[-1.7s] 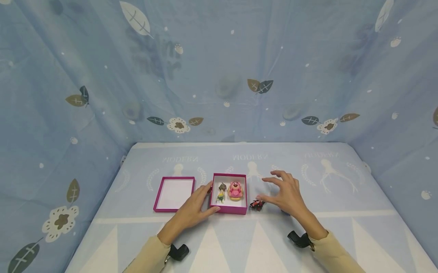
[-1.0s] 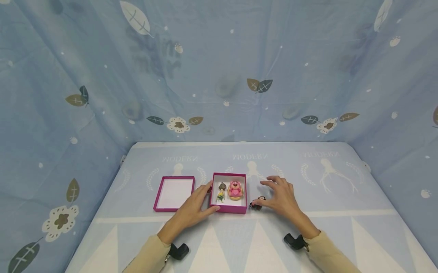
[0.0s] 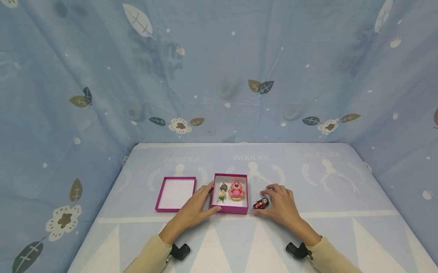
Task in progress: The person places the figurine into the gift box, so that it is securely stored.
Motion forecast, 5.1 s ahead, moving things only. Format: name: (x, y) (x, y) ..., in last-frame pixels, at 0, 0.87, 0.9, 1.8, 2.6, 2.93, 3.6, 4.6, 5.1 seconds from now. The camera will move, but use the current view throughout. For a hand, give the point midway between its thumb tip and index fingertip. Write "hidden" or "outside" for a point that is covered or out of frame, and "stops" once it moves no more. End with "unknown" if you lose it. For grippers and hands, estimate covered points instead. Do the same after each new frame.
black-haired figurine in red and black: (261, 203) (264, 202) (264, 202) (266, 202) (264, 197) (262, 190) (247, 184) (228, 191) (225, 192)
right hand: (255, 203) (263, 205) (262, 205) (265, 205) (263, 199) (261, 193) (245, 186) (227, 192) (224, 195)

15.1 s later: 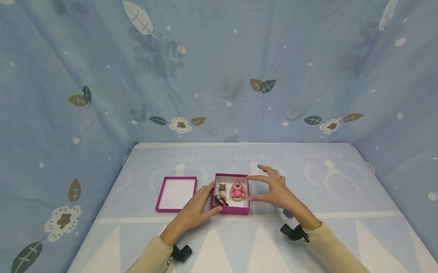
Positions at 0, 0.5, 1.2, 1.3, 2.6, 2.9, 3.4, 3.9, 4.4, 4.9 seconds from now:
right hand: (246, 189) (271, 195) (280, 204) (280, 205) (271, 205) (275, 202) (287, 210) (291, 213) (288, 211) (288, 207)

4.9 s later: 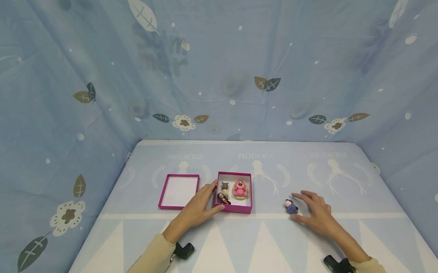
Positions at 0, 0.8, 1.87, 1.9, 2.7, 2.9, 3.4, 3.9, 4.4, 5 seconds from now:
blue figurine with pale pink head: (291, 207) (293, 210) (293, 209) (293, 209) (288, 202) (285, 200) (267, 192) (248, 193) (242, 193) (238, 197)
right hand: (291, 207) (291, 212) (291, 210) (291, 209) (286, 203) (283, 200) (264, 192) (246, 193) (239, 193) (235, 197)

